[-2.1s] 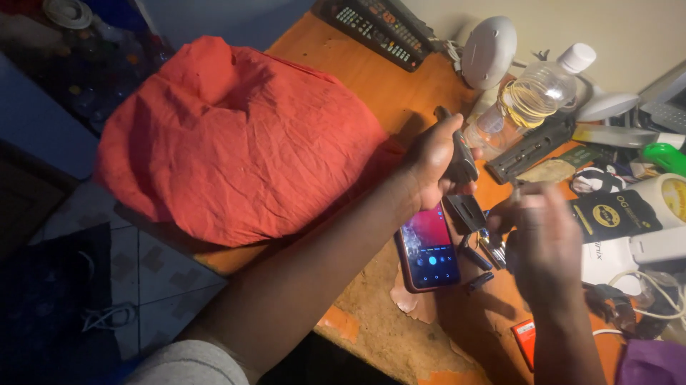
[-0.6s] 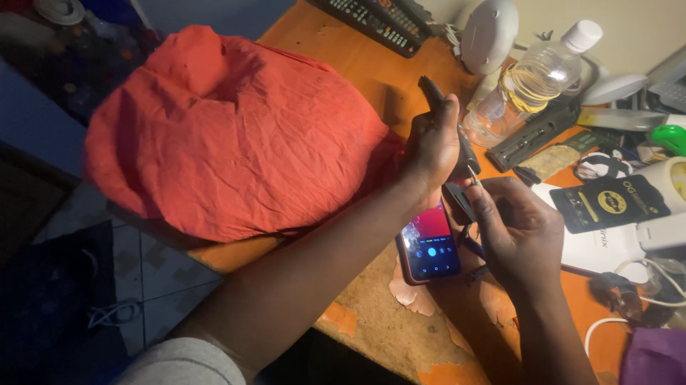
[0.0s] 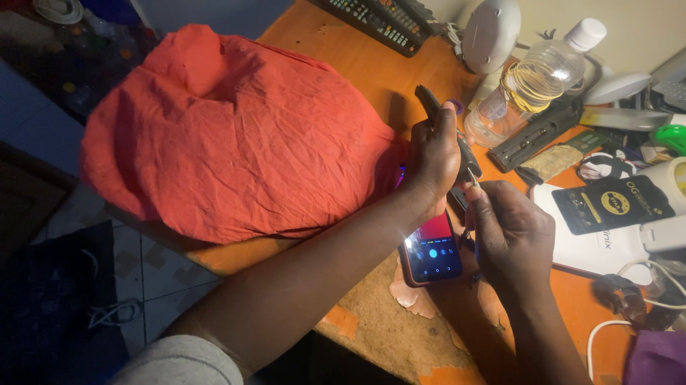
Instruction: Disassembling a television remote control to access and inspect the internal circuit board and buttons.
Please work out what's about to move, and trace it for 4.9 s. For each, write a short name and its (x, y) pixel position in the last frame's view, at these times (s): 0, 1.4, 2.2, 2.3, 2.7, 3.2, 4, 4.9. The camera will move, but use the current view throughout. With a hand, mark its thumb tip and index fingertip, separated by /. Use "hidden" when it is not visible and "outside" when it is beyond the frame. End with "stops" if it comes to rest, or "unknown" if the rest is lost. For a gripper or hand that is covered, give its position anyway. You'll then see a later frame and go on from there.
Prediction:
black remote back casing: (446, 130) (431, 69) (454, 69) (459, 74) (458, 94) (491, 109) (492, 126) (502, 128)
black remote front cover with buttons: (461, 144) (436, 68) (460, 69) (465, 74) (469, 91) (506, 115) (536, 128) (557, 239)
green circuit board: hidden hidden hidden hidden hidden hidden (494, 137) (507, 123)
thin metal pry tool: (474, 180) (471, 177) (487, 168) (489, 169) (489, 174) (531, 185) (580, 182) (599, 251)
left hand: (448, 102)/(466, 130) (458, 74)/(444, 72) (498, 107)/(461, 105) (503, 112)/(461, 110) (506, 114)/(491, 125) (488, 113)/(505, 140) (492, 107)/(492, 144) (476, 89)/(535, 127)
right hand: (474, 188)/(463, 204) (480, 190)/(463, 199) (490, 182)/(477, 207) (492, 181)/(480, 213) (491, 183)/(493, 220) (491, 192)/(519, 153) (541, 198)/(547, 151) (592, 285)/(581, 267)

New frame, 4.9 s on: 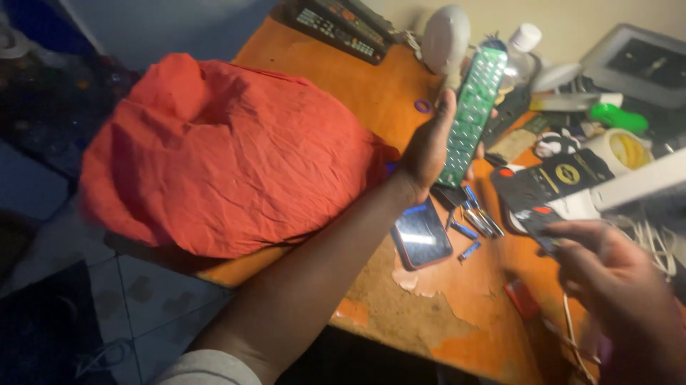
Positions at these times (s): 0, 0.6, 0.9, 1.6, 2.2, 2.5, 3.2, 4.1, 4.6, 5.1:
black remote back casing: (469, 120) (459, 126) (456, 120) (456, 122) (461, 123) (469, 125) (478, 125) (500, 102) (505, 107) (510, 105)
black remote front cover with buttons: (527, 209) (495, 216) stops
green circuit board: (473, 115) (463, 120) (460, 116) (459, 117) (464, 120) (471, 121) (480, 118) (510, 95) (519, 102) (521, 104)
thin metal pry tool: (562, 214) (575, 246) (541, 234) hidden hidden hidden hidden hidden hidden hidden
left hand: (444, 89)/(496, 116) (442, 90)/(488, 127) (433, 89)/(487, 120) (438, 98)/(487, 119) (438, 98)/(486, 124) (446, 101)/(495, 125) (454, 102)/(505, 122) (486, 119)/(489, 129) (497, 126)/(496, 136) (495, 127)/(494, 137)
right hand: (561, 243)/(549, 230) (545, 251)/(553, 230) (530, 243)/(541, 220) (492, 184)/(488, 179) (472, 189)/(467, 178) (473, 195)/(474, 180) (474, 198)/(480, 186) (463, 193)/(464, 177) (465, 182)/(471, 165) (467, 182)/(466, 170)

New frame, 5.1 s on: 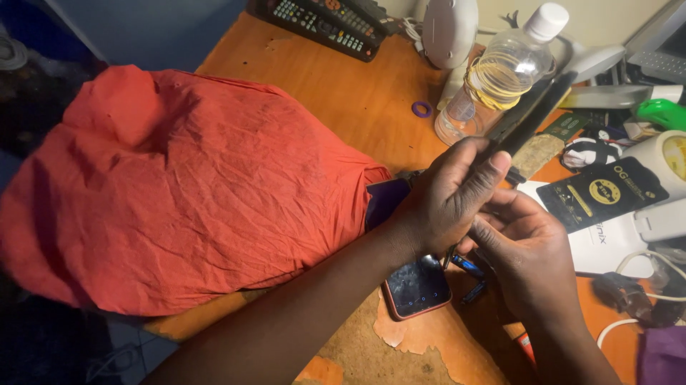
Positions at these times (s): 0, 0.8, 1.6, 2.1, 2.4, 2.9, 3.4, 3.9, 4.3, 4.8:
black remote back casing: (523, 124) (542, 145) (522, 119) (522, 117) (478, 121) (423, 122) (415, 136) (424, 161) (425, 166) (430, 172)
green circuit board: (539, 121) (553, 172) (520, 186) (516, 184) (497, 188) (467, 173) (495, 165) (499, 167) (497, 168) (494, 172)
left hand: (499, 158)/(503, 161) (517, 176)/(517, 169) (505, 154)/(504, 168) (503, 152)/(503, 166) (485, 162)/(485, 154) (439, 90)/(441, 132) (424, 109)/(392, 34) (437, 87)/(468, 110) (456, 103)/(457, 132) (451, 108)/(463, 128)
right hand: (467, 217)/(469, 198) (470, 224)/(472, 185) (474, 236)/(455, 226) (470, 234)/(456, 222) (474, 253)/(464, 197) (483, 225)/(461, 211) (492, 210)/(518, 180) (491, 207)/(519, 181) (488, 207)/(517, 182) (485, 209)/(513, 190)

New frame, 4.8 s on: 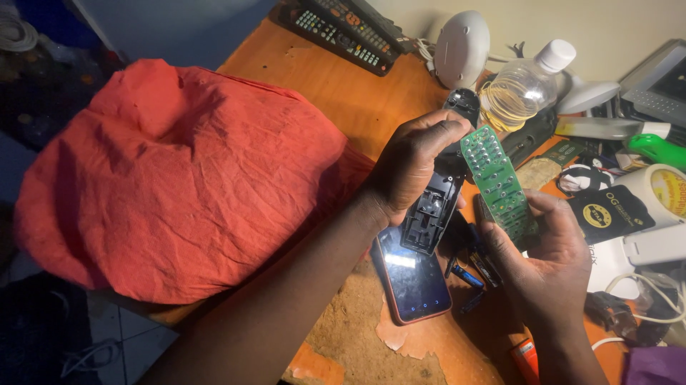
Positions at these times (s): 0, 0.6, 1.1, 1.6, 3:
black remote back casing: (441, 180) (441, 182) (451, 241) (453, 253) (459, 247)
green circuit board: (497, 185) (492, 190) (508, 268) (502, 273) (503, 271)
left hand: (466, 122)/(474, 141) (467, 124)/(468, 144) (509, 192)/(498, 213) (518, 202)/(501, 227) (526, 196)/(505, 221)
right hand: (487, 220)/(514, 203) (478, 234)/(506, 202) (525, 224)/(517, 242) (527, 227)/(533, 263) (529, 226)/(535, 261)

